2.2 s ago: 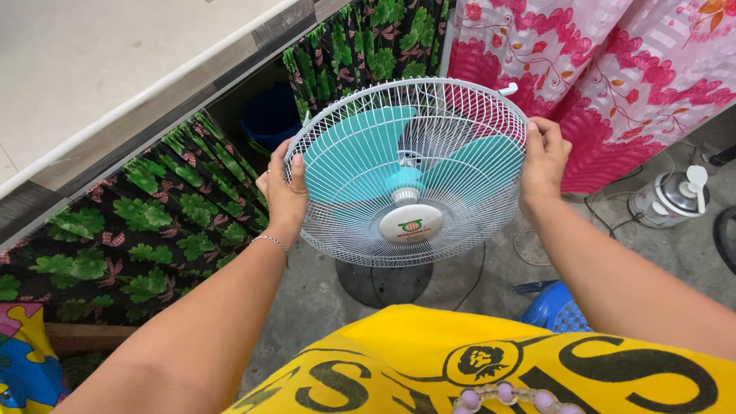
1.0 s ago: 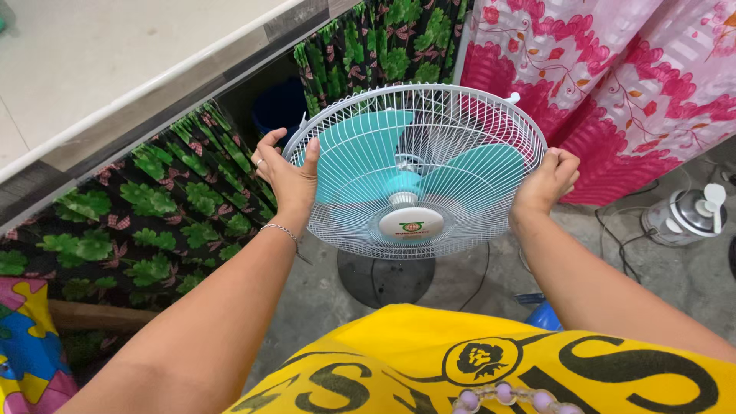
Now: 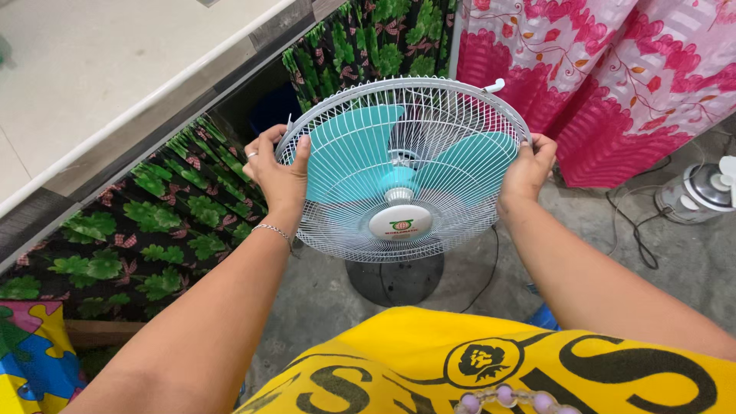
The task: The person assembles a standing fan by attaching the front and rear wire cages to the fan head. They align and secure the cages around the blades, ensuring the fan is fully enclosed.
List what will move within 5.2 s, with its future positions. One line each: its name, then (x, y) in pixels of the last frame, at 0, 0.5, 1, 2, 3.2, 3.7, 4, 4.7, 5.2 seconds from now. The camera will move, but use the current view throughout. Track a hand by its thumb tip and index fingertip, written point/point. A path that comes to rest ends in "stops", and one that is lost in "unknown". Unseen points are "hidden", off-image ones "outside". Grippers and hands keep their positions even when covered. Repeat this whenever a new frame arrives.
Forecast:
standing fan with teal blades and white wire cage: (400, 176) (399, 174) (401, 169) (411, 190) (394, 182) (396, 177) (401, 179) (409, 178) (368, 159)
left hand: (311, 138)/(288, 132) (309, 126)/(267, 126) (317, 133)/(279, 117) (302, 132)/(279, 100) (318, 121)/(318, 112) (318, 101)/(328, 73) (361, 100)/(347, 85) (378, 89)/(375, 79) (369, 89)/(365, 78)
right hand: (524, 144)/(526, 140) (520, 171)/(514, 173) (441, 231)/(428, 237) (411, 256)/(399, 245) (401, 249)/(384, 225) (398, 243)/(391, 222) (397, 244)/(389, 224) (394, 244)/(387, 227) (498, 282)/(506, 277)

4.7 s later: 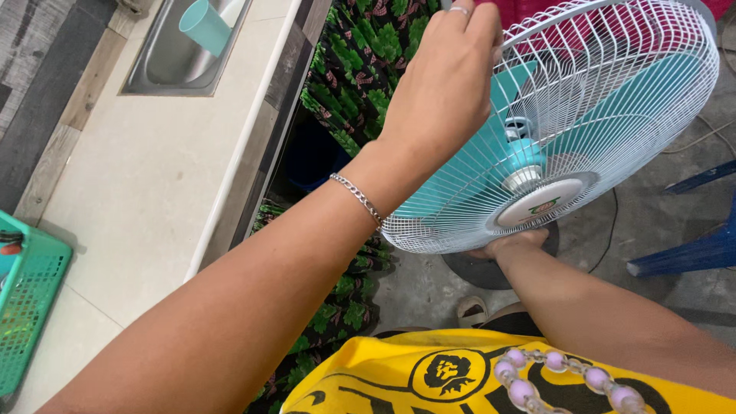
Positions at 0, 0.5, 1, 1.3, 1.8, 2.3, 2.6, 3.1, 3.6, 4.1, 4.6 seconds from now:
standing fan with teal blades and white wire cage: (538, 136) (529, 139) (512, 144) (505, 142) (510, 137) (511, 143) (504, 151) (494, 154) (492, 148) (482, 149) (467, 149)
left hand: (496, 46)/(489, 37) (480, 55)/(477, 43) (472, 64)/(478, 51) (471, 64)/(474, 54) (474, 58)/(469, 52) (474, 48)/(466, 44) (469, 56)/(460, 50) (344, 154)/(360, 148) (349, 143)/(363, 146) (362, 256)/(386, 242) (392, 250)/(409, 236)
right hand: (530, 217)/(503, 204) (696, 193)/(699, 182) outside/(597, 15) outside outside (505, 41)/(499, 20) (499, 44)/(509, 25) (494, 35)/(502, 25) (492, 37)/(506, 20) (497, 36)/(505, 24) (496, 22)/(504, 8)

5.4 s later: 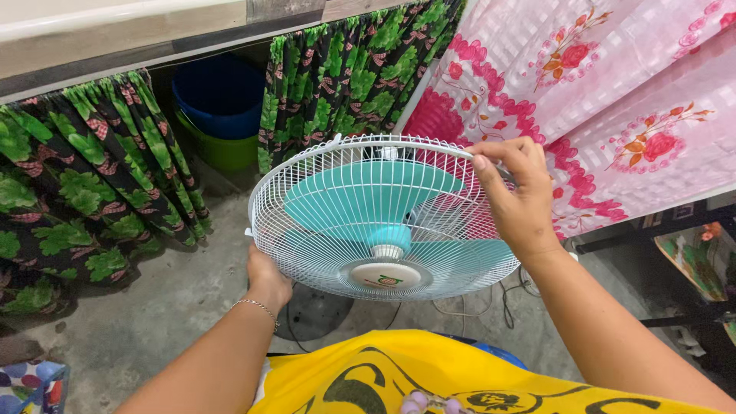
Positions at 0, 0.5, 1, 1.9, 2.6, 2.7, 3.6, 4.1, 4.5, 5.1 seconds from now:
standing fan with teal blades and white wire cage: (385, 221) (380, 226) (380, 227) (383, 227) (381, 230) (379, 231) (373, 235) (371, 238) (373, 234) (385, 228)
left hand: (254, 243)/(272, 231) (248, 239)/(264, 220) (248, 239)/(265, 222) (249, 239)/(267, 221) (245, 243)/(263, 234) (248, 242)/(264, 236) (246, 238)/(260, 241) (243, 246)/(264, 241) (247, 232)/(289, 228) (262, 224)/(291, 242)
right hand: (475, 161)/(473, 153) (350, 196)/(337, 126) (356, 218)/(332, 136) (450, 256)/(506, 179) (452, 250)/(519, 190) (454, 249)/(520, 188) (463, 244)/(529, 187) (457, 258)/(524, 196) (455, 252)/(519, 193) (451, 245)/(522, 190)

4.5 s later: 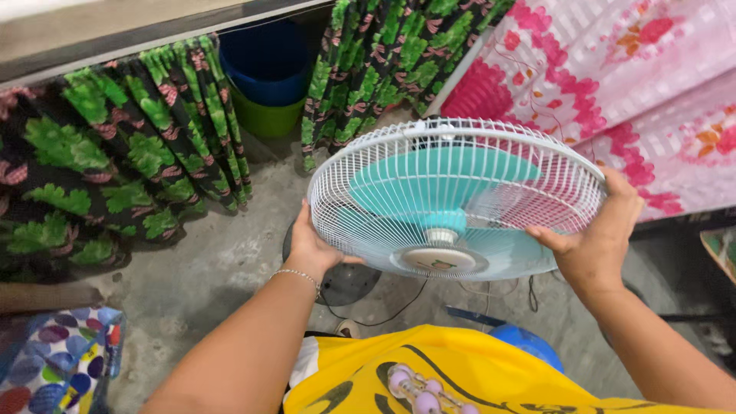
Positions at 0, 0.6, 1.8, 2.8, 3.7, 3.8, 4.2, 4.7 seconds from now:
standing fan with teal blades and white wire cage: (449, 205) (459, 200) (641, 266) (537, 245) (526, 235) (526, 235) (487, 244) (470, 210)
left hand: (303, 199)/(341, 199) (318, 192)/(342, 212) (629, 261)/(658, 239) (596, 279)/(636, 245) (648, 234)/(711, 206) (618, 166)/(667, 132) (338, 157)/(306, 138) (313, 189)/(288, 165)
right hand: (519, 230)/(600, 173) (518, 223)/(606, 169) (522, 332)/(510, 320) (510, 297)/(521, 279) (507, 286)/(499, 275) (511, 283)/(499, 277) (581, 232)/(643, 195) (527, 180)/(584, 120)

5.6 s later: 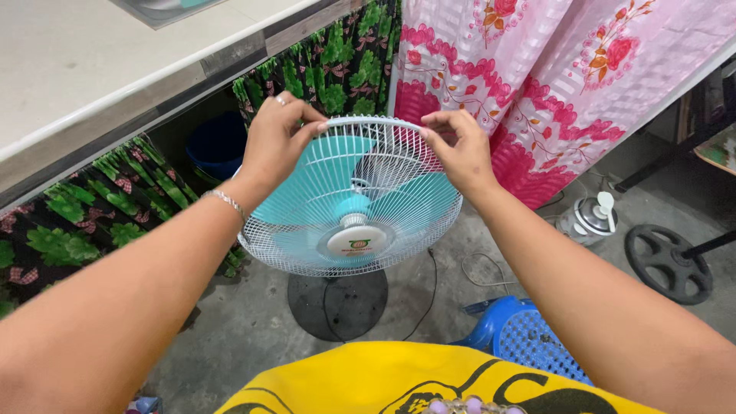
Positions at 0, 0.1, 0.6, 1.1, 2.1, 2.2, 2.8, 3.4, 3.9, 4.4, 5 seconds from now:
standing fan with teal blades and white wire cage: (351, 200) (347, 199) (350, 197) (351, 205) (343, 201) (337, 194) (335, 176) (336, 186) (375, 232) (389, 210) (385, 200)
left hand: (326, 126)/(320, 122) (321, 127)/(311, 125) (321, 132)/(313, 128) (321, 141)/(314, 136) (228, 219)/(179, 196) (222, 234)/(168, 206) (212, 272)/(162, 255) (299, 229)/(238, 173) (384, 250)/(382, 163) (372, 215)/(383, 137) (380, 188)/(377, 116)
right hand: (424, 135)/(428, 121) (426, 136)/(432, 119) (441, 135)/(440, 136) (442, 144)/(446, 146) (358, 156)/(365, 97) (350, 143)/(356, 84) (345, 116)/(346, 59) (350, 133)/(350, 79) (390, 210)/(395, 156) (475, 307)/(469, 300) (397, 289)/(394, 278)

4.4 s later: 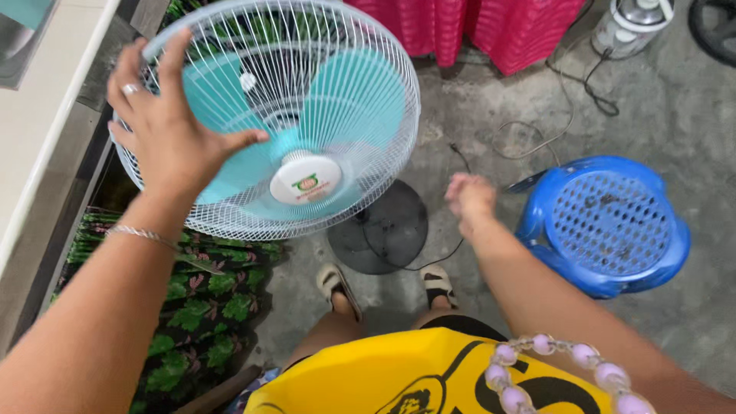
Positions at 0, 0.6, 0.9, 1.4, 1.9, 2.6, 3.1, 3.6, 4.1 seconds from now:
standing fan with teal blades and white wire cage: (276, 127) (306, 118) (298, 117) (307, 119) (308, 120) (270, 115) (243, 175) (265, 212) (234, 269)
left hand: (258, 144)/(183, 39) (262, 106)/(184, 16) (250, 101)/(181, 8) (263, 102)/(193, 18) (266, 101)/(190, 16) (249, 116)/(165, 19) (239, 190)/(141, 91) (229, 222)/(132, 171) (182, 369)/(49, 365)
right hand: (465, 181)/(456, 177) (385, 200)/(378, 190) (375, 196)/(371, 191) (380, 197)/(376, 192) (382, 191)/(375, 186) (417, 137)/(409, 141) (385, 134)/(368, 142) (394, 148)/(379, 153) (347, 282)/(301, 236)

